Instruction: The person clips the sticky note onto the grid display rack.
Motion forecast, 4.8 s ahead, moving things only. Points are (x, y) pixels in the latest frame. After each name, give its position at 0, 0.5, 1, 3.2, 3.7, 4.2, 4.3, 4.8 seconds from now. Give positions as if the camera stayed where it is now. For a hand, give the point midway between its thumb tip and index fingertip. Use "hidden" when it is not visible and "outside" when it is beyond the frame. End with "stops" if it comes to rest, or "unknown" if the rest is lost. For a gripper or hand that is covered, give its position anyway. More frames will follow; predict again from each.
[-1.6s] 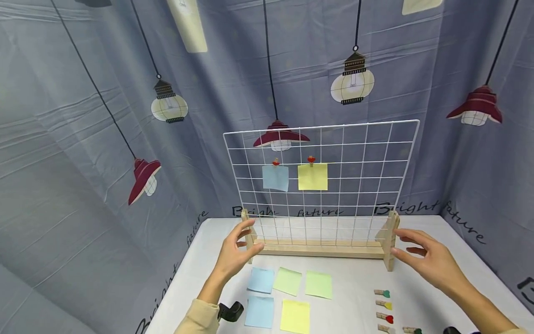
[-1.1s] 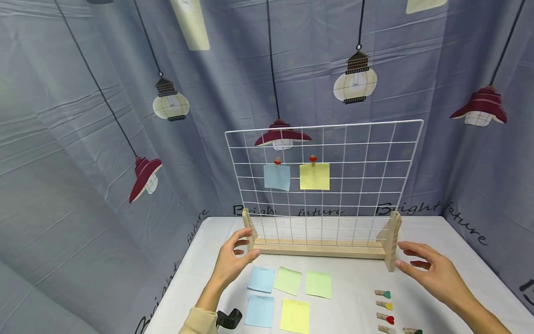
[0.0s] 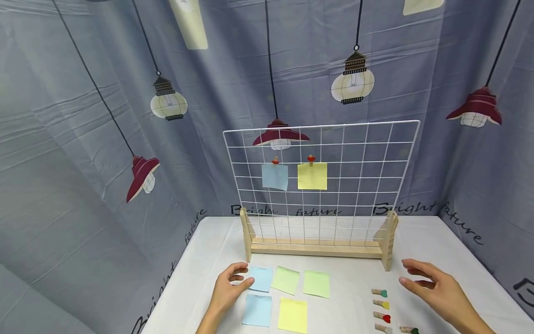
blue sticky note: (257, 311) (257, 311) (257, 311) (256, 303) (261, 295) (272, 285) (273, 283) (278, 278)
wooden clip with dark green heart: (410, 329) (410, 329) (410, 329) hidden hidden hidden (408, 324) (407, 298)
left hand: (257, 272) (258, 280) (261, 288) (258, 289) (261, 282) (269, 274) (270, 271) (276, 265)
right hand: (406, 268) (407, 279) (409, 285) unknown

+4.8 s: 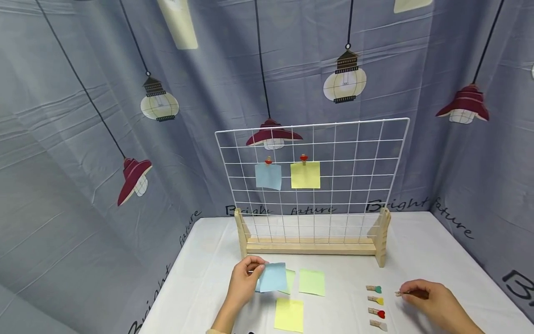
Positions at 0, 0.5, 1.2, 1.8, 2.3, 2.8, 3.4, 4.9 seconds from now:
blue sticky note: (273, 277) (274, 274) (283, 265) (301, 255) (312, 241) (324, 231) (333, 213) (344, 180)
wooden clip with dark green heart: (400, 293) (390, 276) (383, 260) (380, 252) (382, 240) (377, 222) (366, 211) (355, 163)
left hand: (272, 265) (273, 261) (281, 249) (297, 239) (307, 225) (319, 214) (328, 197) (337, 166)
right hand: (407, 295) (398, 276) (388, 259) (385, 253) (387, 240) (384, 221) (373, 209) (367, 158)

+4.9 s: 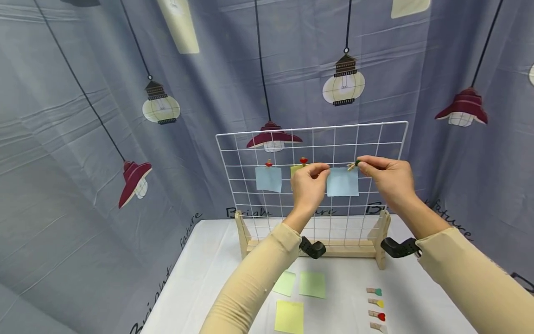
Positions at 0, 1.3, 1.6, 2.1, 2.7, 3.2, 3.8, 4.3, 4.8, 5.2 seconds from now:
wooden clip with dark green heart: (354, 165) (345, 163) stops
left hand: (336, 168) (335, 167) (336, 167) (336, 167) (336, 170) (336, 174) (335, 186) (333, 193) (322, 204) (311, 215)
right hand: (366, 160) (355, 158) (353, 158) (352, 157) (352, 155) (355, 160) (359, 171) (353, 186) (350, 202) (354, 214)

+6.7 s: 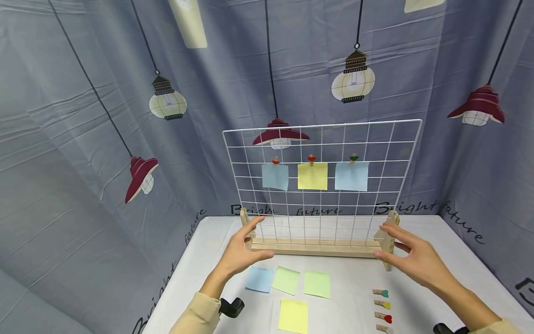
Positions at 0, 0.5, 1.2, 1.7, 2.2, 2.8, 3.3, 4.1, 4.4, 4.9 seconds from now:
left hand: (275, 235) (266, 245) (262, 256) (263, 260) (263, 265) (262, 271) (261, 274) (257, 267) (255, 265) (256, 262)
right hand: (384, 238) (387, 248) (390, 252) (393, 253) (395, 257) (398, 262) (399, 267) (396, 276) (397, 283) (393, 293)

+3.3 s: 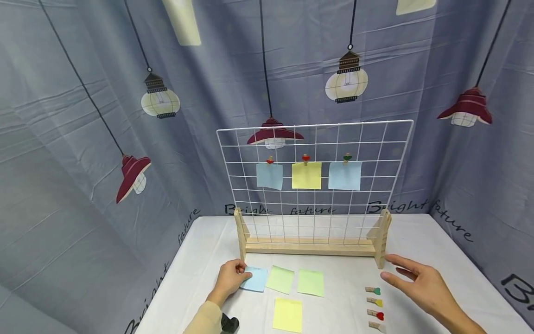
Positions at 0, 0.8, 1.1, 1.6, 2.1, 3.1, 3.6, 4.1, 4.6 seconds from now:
blue sticky note: (254, 279) (252, 278) (251, 276) (252, 272) (253, 267) (256, 264) (256, 264) (259, 263) (257, 259)
wooden clip with white heart: (377, 326) (377, 326) (377, 326) (377, 326) (377, 326) (376, 325) (375, 329) (375, 326) (368, 308)
left hand: (255, 273) (251, 267) (249, 265) (250, 262) (249, 257) (252, 254) (253, 254) (255, 253) (253, 249)
right hand: (390, 265) (388, 274) (388, 280) (385, 290) (383, 311) (384, 327) (384, 329) (382, 326) (377, 309)

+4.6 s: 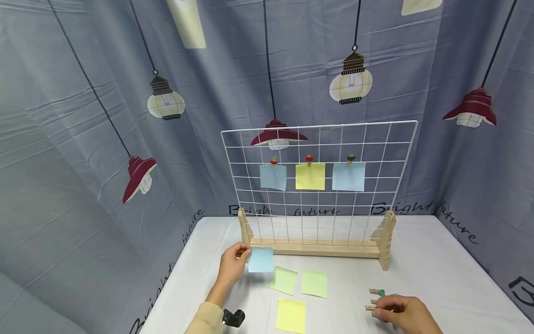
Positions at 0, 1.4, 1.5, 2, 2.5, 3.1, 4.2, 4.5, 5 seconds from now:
blue sticky note: (261, 260) (264, 256) (264, 257) (264, 256) (264, 253) (264, 251) (263, 242) (263, 237) (262, 231)
wooden clip with white heart: (372, 309) (336, 280) (332, 279) (319, 273) (311, 266) (301, 260) (275, 240) (271, 231) (270, 220)
left hand: (257, 250) (261, 246) (261, 246) (261, 246) (261, 242) (261, 241) (258, 233) (258, 230) (259, 222)
right hand: (381, 311) (343, 281) (339, 280) (324, 270) (317, 264) (308, 257) (282, 238) (279, 229) (277, 217)

